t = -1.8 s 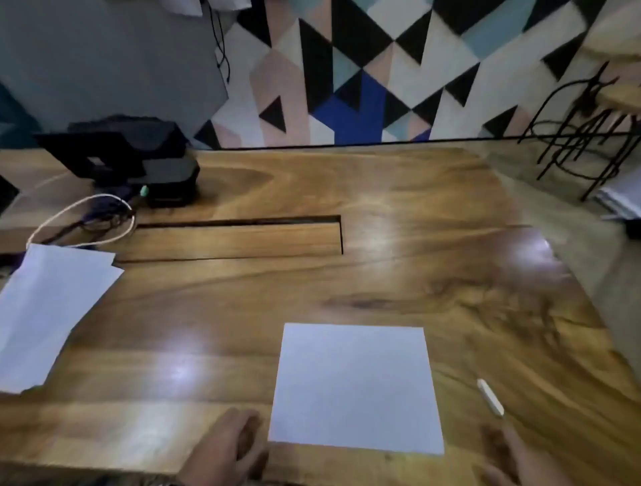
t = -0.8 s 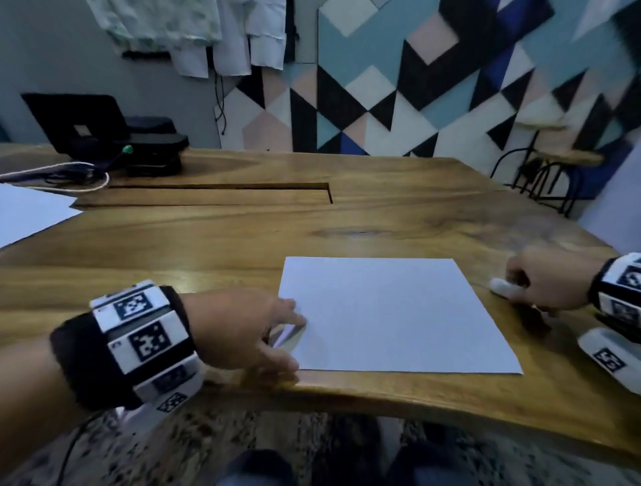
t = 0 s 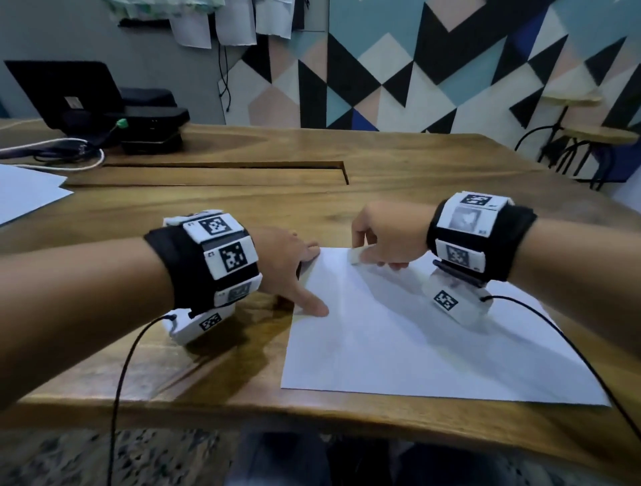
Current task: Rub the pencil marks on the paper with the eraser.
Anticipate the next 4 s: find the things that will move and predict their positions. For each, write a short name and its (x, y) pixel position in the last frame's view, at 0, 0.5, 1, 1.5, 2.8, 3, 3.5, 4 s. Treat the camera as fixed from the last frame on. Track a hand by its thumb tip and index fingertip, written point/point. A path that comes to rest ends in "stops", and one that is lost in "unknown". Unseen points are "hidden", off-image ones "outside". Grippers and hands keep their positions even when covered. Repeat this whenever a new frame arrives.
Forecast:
small white stick eraser: (357, 256) (334, 250) (330, 256) (332, 249) (326, 260) (326, 253) (339, 252) (332, 263)
right hand: (355, 257)/(362, 256) (334, 248)/(344, 255) (330, 256)/(338, 253) (332, 244)/(348, 250) (323, 260)/(329, 253) (324, 254)/(336, 253) (334, 252)/(343, 252) (329, 259)/(340, 257)

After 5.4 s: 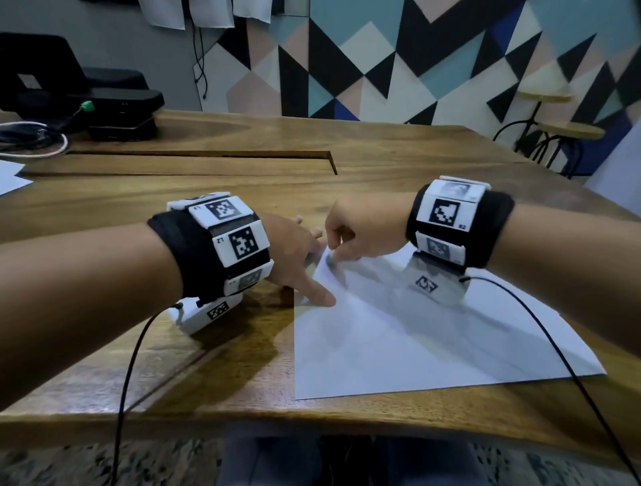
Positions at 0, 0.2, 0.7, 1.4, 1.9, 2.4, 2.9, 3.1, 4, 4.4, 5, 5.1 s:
small white stick eraser: (332, 257) (342, 245) (340, 262) (349, 251) (352, 259) (320, 280) (328, 269) (314, 304) (340, 283) (348, 275) (346, 305) (354, 284)
white paper sheet with faint pencil marks: (431, 313) (429, 312) (429, 312) (430, 311) (429, 327) (426, 328) (424, 328) stops
left hand: (335, 304)/(309, 265) (334, 302)/(309, 256) (329, 302)/(326, 238) (328, 302)/(326, 236) (321, 313)/(317, 248) (315, 320)/(308, 263) (315, 320)/(308, 262) (313, 322)/(293, 279) (317, 319)/(311, 253) stops
right hand: (332, 254)/(341, 253) (339, 245)/(351, 246) (343, 252)/(354, 255) (347, 248)/(359, 249) (356, 255)/(368, 255) (316, 278)/(328, 276) (326, 267)/(336, 267) (315, 294)/(329, 289) (337, 280)/(344, 275) (342, 275)/(351, 272) (347, 295)/(355, 291) (352, 281)/(359, 278)

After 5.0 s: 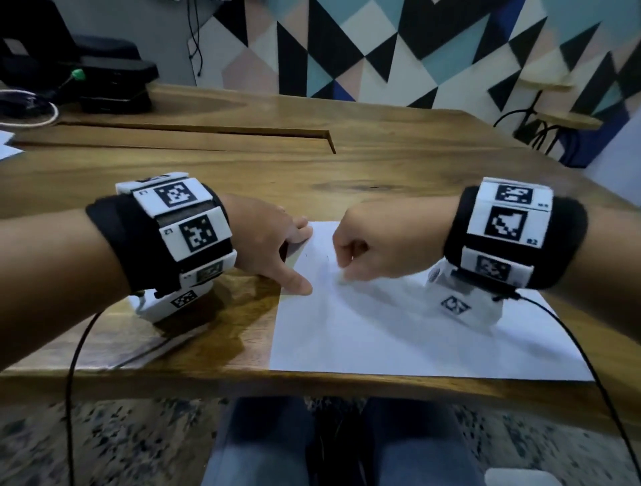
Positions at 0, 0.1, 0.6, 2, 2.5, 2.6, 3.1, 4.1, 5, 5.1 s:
small white stick eraser: (342, 276) (350, 256) (354, 253) (360, 269) (364, 258) (350, 266) (317, 305) (329, 264) (334, 292) (322, 330)
white paper sheet with faint pencil marks: (417, 297) (415, 295) (417, 295) (417, 296) (419, 297) (419, 298) (415, 305) (417, 297) (417, 303) (417, 338)
left hand: (309, 287)/(308, 225) (312, 288)/(310, 224) (340, 287)/(330, 232) (347, 294)/(344, 235) (314, 333)/(324, 245) (314, 333)/(326, 246) (316, 334)/(320, 279) (316, 337)/(326, 258) (314, 343)/(327, 255) (313, 339)/(327, 261)
right hand: (343, 266)/(351, 263) (348, 253)/(355, 251) (352, 250)/(364, 251) (359, 264)/(371, 264) (358, 256)/(373, 254) (349, 262)/(354, 260) (314, 297)/(324, 294) (326, 264)/(337, 263) (329, 291)/(342, 288) (323, 321)/(338, 316)

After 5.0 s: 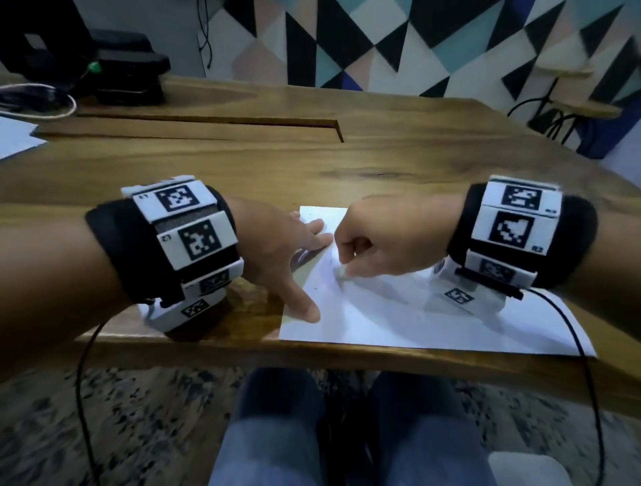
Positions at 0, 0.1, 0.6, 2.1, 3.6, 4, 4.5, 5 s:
small white stick eraser: (340, 272) (329, 306) (352, 256) (354, 280) (375, 251) (374, 269) (380, 270) (374, 275)
white paper sheet with faint pencil marks: (421, 283) (420, 315) (421, 277) (421, 288) (421, 277) stops
left hand: (321, 318)/(335, 238) (320, 314)/(334, 244) (319, 316)/(335, 231) (324, 316)/(337, 242) (338, 325)/(360, 233) stops
right hand: (336, 271)/(348, 269) (330, 297)/(344, 294) (352, 252)/(358, 250) (350, 277)/(360, 274) (372, 247)/(379, 247) (374, 262)/(386, 261) stops

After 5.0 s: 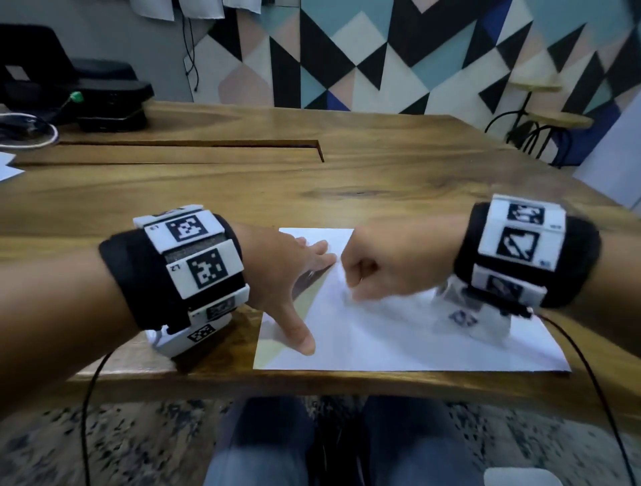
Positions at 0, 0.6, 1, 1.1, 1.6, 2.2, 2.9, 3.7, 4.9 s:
small white stick eraser: (351, 297) (363, 274) (364, 280) (359, 311) (370, 280) (371, 282) (390, 249) (363, 244) (364, 242)
white paper sheet with faint pencil marks: (398, 301) (399, 297) (397, 297) (398, 322) (398, 297) (397, 297) (389, 301) (385, 308) (389, 299)
left hand: (312, 349)/(337, 252) (345, 340)/(345, 263) (343, 338)/(353, 253) (344, 337)/(351, 260) (344, 337)/(348, 251) (343, 339)/(350, 252) (362, 312)/(329, 265) (353, 303)/(340, 225) (362, 302)/(331, 229)
right hand: (351, 287)/(364, 285) (360, 269)/(374, 267) (362, 276)/(374, 275) (356, 302)/(371, 302) (368, 277)/(374, 276) (370, 278)/(378, 279) (390, 242)/(398, 246) (358, 243)/(374, 244) (362, 239)/(372, 240)

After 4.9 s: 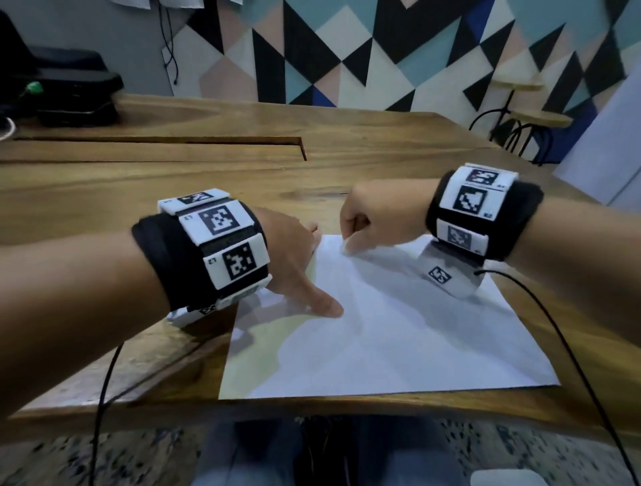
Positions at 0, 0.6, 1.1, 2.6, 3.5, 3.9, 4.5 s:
small white stick eraser: (347, 248) (353, 245) (350, 257) (347, 262) (364, 244) (368, 243) (362, 254)
left hand: (344, 315)/(312, 233) (355, 301)/(331, 246) (356, 301)/(330, 241) (356, 301)/(312, 267) (357, 292)/(353, 232) stops
right hand: (344, 244)/(355, 245) (350, 243)/(364, 244) (347, 255)/(360, 254) (349, 254)/(360, 254) (363, 245)/(381, 244) (368, 244)/(380, 238) (361, 252)/(368, 247)

